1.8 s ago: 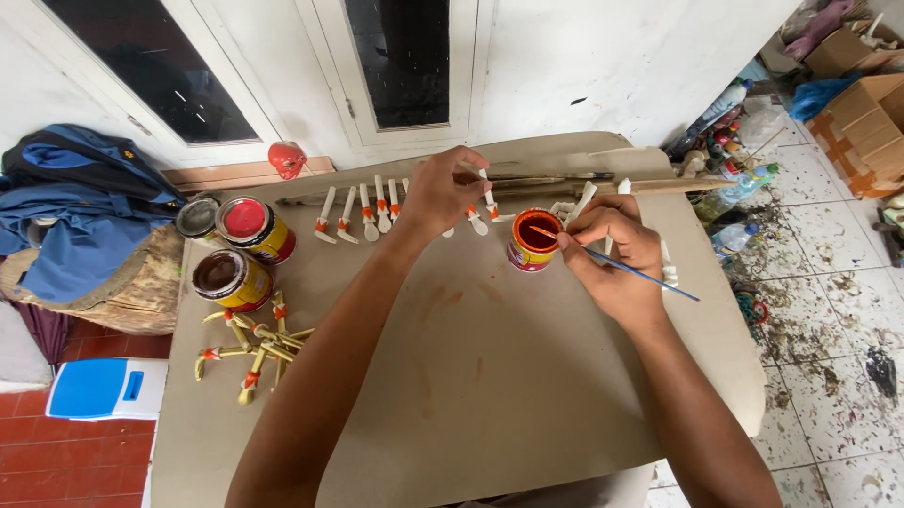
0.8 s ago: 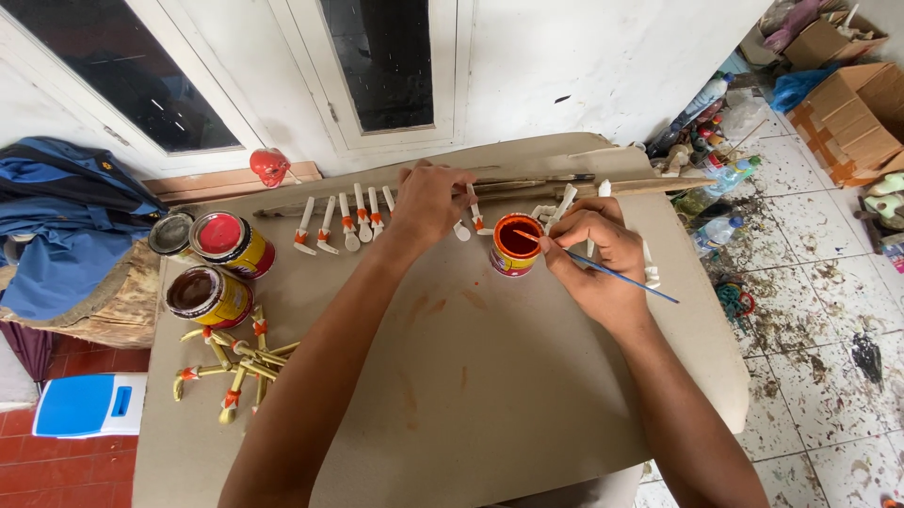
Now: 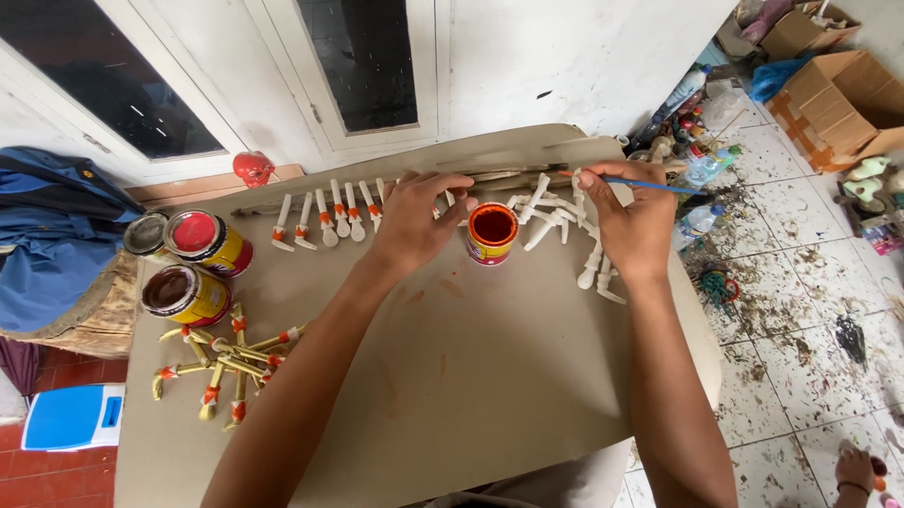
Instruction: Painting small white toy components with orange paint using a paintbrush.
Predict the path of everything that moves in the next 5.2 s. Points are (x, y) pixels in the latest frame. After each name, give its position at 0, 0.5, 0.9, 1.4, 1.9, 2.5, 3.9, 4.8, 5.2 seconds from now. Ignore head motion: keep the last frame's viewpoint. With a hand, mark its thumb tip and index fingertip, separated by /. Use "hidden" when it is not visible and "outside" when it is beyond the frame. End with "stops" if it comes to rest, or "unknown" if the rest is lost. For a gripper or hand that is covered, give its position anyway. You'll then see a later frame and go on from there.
blue-handled paintbrush: (633, 182) (612, 189) (574, 227) (575, 232) (567, 216) (489, 268) (508, 236) (527, 225) (564, 196)
open can of orange paint: (492, 234) (491, 236) (486, 258) (484, 267) stops
white toy leg: (544, 229) (544, 229) (544, 229) (532, 228) (491, 220) (417, 277) (411, 283) stops
left hand: (472, 201)/(474, 182) (499, 263)/(477, 215) (489, 285)/(472, 235) (487, 303)/(461, 235) (431, 280)/(422, 230) (416, 273)/(407, 263) (408, 271)/(404, 266) (406, 269)/(405, 265) (403, 268)/(394, 263)
right hand: (586, 171)/(590, 174) (584, 173)/(567, 168) (558, 231)/(544, 222) (545, 230)/(539, 224) (492, 228)/(505, 203) (427, 279)/(419, 250) (478, 240)/(497, 247) (493, 228)/(514, 241) (524, 205)/(538, 207)

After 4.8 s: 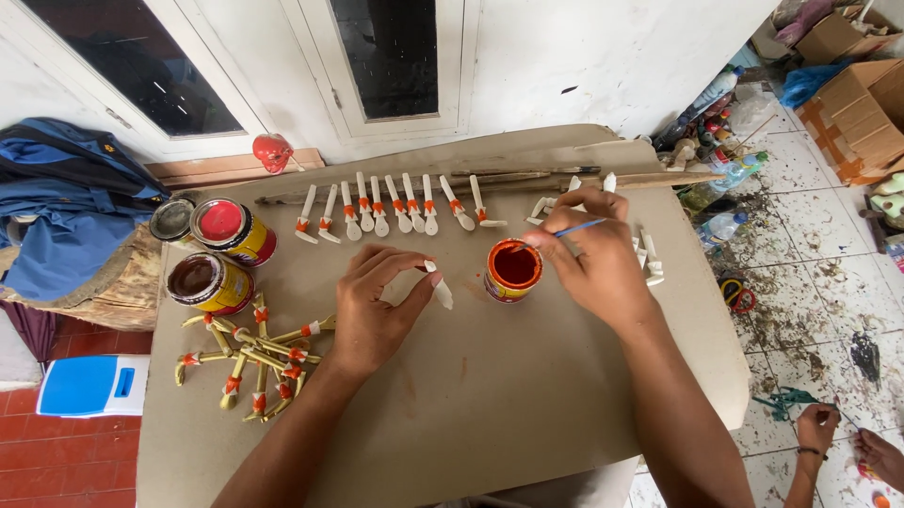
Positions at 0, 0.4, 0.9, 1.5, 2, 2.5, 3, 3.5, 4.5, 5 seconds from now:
blue-handled paintbrush: (562, 233) (603, 206) (555, 248) (563, 258) (573, 252) (563, 268) (548, 289) (542, 296) stops
white toy leg: (439, 285) (437, 281) (438, 285) (427, 283) (428, 261) (431, 278) (427, 282) stops
left hand: (434, 271)/(433, 267) (431, 269)/(423, 264) (432, 273)/(426, 264) (420, 266)/(418, 259) (423, 267)/(421, 257) (437, 281)/(431, 272) (436, 286)/(431, 279) stops
right hand: (526, 234)/(547, 249) (560, 212)/(575, 215) (502, 268)/(513, 254) (507, 269)/(521, 261) (517, 263)/(532, 259) (507, 281)/(525, 272) (490, 304)/(505, 294) (480, 304)/(501, 304) stops

